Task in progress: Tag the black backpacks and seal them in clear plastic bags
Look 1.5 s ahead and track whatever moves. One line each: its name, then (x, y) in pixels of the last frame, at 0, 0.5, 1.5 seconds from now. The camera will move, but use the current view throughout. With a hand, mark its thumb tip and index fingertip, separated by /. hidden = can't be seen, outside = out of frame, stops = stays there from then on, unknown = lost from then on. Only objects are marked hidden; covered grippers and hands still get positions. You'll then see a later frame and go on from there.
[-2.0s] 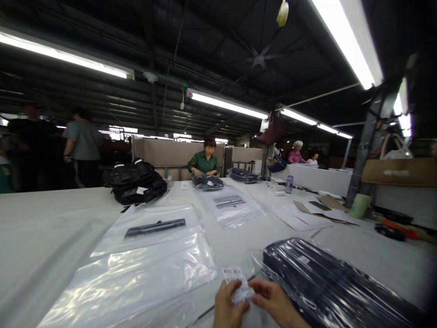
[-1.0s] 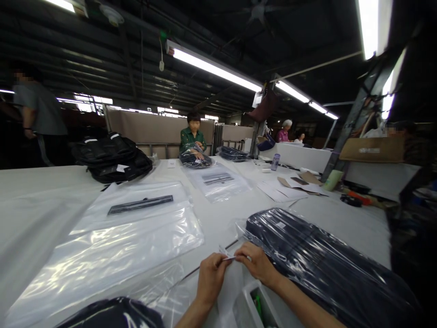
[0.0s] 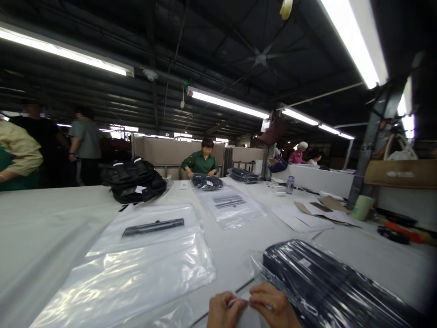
sheet of barcode stickers: (244, 301) (234, 309) (234, 309)
small white barcode sticker: hidden (280, 282) outside
left hand: (243, 300)/(243, 309) (229, 287)/(223, 263) unknown
right hand: (252, 306)/(248, 309) (290, 285)/(288, 277) outside

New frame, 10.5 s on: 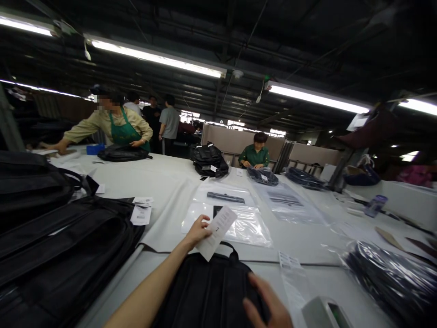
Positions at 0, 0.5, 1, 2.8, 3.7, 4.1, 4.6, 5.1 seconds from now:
black backpack: hidden (210, 293) (210, 293) (215, 296) (217, 293) (217, 293) (215, 297) (204, 303)
bunch of paper hang tags: (216, 232) (222, 252) (239, 254) (213, 249) (220, 231) (220, 248) (224, 254) (225, 284)
left hand: (211, 234)/(212, 222) (213, 245)/(223, 235) (221, 248)/(226, 221) (208, 243)/(207, 255) (220, 249)/(215, 230) (219, 253)/(219, 237) (214, 257)/(212, 254) (221, 272)/(218, 274)

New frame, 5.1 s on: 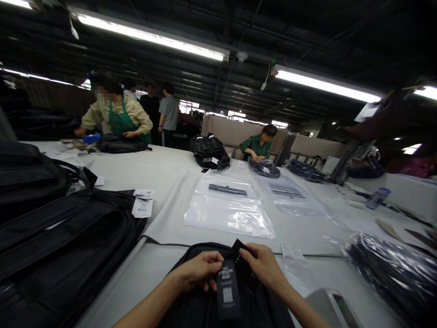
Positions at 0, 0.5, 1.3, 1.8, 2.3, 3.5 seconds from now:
black backpack: (220, 296) (220, 296) (220, 296) outside outside (224, 271)
bunch of paper hang tags: (231, 278) (231, 278) (232, 289) (235, 285) (216, 275) (225, 284)
left hand: (227, 266)/(223, 267) (225, 272)/(221, 269) (220, 278)/(216, 262) (197, 323)/(203, 273) (210, 309)/(208, 280) (219, 266)/(219, 263)
right hand: (241, 249)/(241, 259) (243, 255)/(240, 255) (235, 284)/(233, 287) (242, 282)/(238, 278) (210, 278)/(207, 289) (245, 267)/(239, 264)

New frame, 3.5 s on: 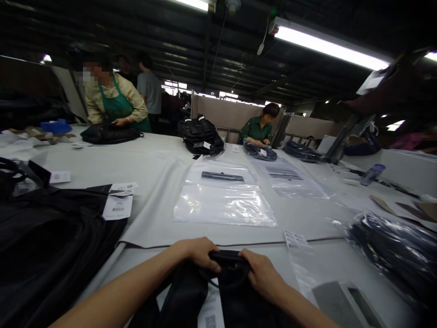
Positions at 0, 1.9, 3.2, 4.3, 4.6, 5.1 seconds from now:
black backpack: (222, 301) (217, 304) hidden outside outside outside
right hand: (246, 268)/(239, 266) (249, 237)/(249, 239) unknown

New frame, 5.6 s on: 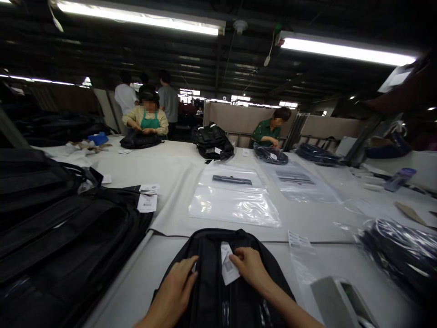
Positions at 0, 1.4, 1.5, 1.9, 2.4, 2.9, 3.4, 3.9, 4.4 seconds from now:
black backpack: (220, 290) (217, 279) (219, 276) (218, 263) (221, 269) (220, 273) (224, 267) (224, 253) (224, 253)
bunch of paper hang tags: (229, 265) (225, 254) (225, 254) (225, 254) (225, 254) (226, 262) hidden hidden hidden
right hand: (232, 255)/(234, 263) (240, 244)/(233, 229) (239, 237)/(234, 232) (236, 232)/(234, 223) (243, 220)/(237, 222) (231, 256)/(228, 259) (237, 236)/(232, 235) (249, 214)/(249, 212) (247, 209)/(249, 214)

